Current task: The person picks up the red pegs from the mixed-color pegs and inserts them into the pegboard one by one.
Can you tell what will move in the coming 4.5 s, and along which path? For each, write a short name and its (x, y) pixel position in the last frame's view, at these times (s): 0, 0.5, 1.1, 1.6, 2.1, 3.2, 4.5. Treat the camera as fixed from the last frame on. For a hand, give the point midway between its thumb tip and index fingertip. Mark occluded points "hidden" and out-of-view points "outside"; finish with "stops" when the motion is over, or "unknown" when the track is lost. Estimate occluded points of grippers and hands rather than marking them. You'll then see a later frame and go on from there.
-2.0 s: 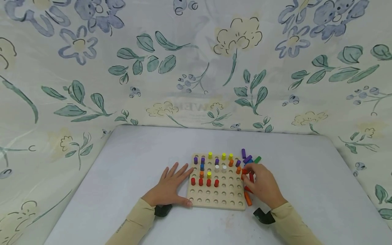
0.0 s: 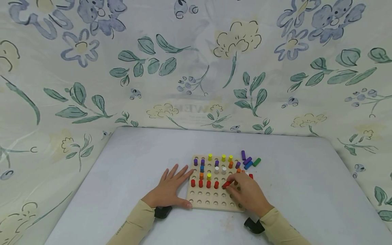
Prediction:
right hand: (216, 185) (215, 185) (214, 185) (215, 184) (219, 180) (231, 171) (238, 172)

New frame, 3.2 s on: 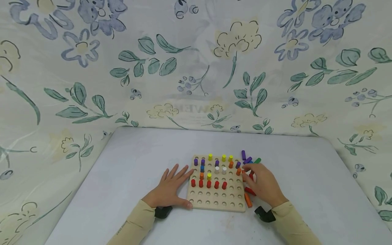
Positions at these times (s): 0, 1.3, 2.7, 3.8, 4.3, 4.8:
right hand: (232, 171) (239, 172) stops

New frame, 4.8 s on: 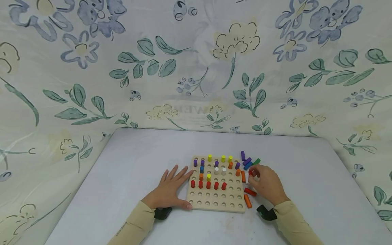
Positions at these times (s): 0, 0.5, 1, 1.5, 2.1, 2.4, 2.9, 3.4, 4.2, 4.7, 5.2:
red peg: (252, 174) (251, 173) (250, 173) (248, 174) (246, 176) (243, 177) (241, 179) (237, 182) (234, 185) stops
right hand: (239, 174) (238, 173) (236, 174) (235, 175) (232, 176) (231, 177) (228, 180) (225, 183) (222, 186) stops

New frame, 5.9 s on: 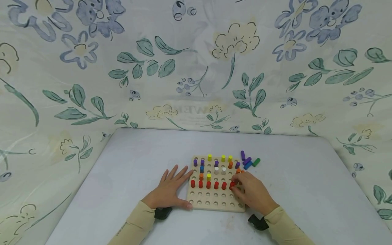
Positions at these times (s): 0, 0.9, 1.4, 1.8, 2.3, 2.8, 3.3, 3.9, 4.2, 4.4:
red peg: hidden (249, 191) (249, 191) (249, 191) (249, 191) (248, 191) (249, 190) (249, 186) (250, 184) (249, 182)
right hand: (221, 185) (232, 176) (233, 177) (232, 181) (232, 187) (233, 188) (234, 189) (236, 188) (235, 187) (234, 185)

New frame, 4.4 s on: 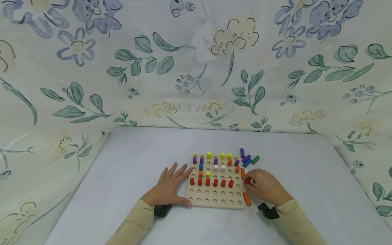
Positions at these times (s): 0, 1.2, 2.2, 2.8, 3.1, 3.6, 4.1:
red peg: (248, 180) (245, 176) (243, 178) (242, 180) (240, 182) (240, 183) hidden

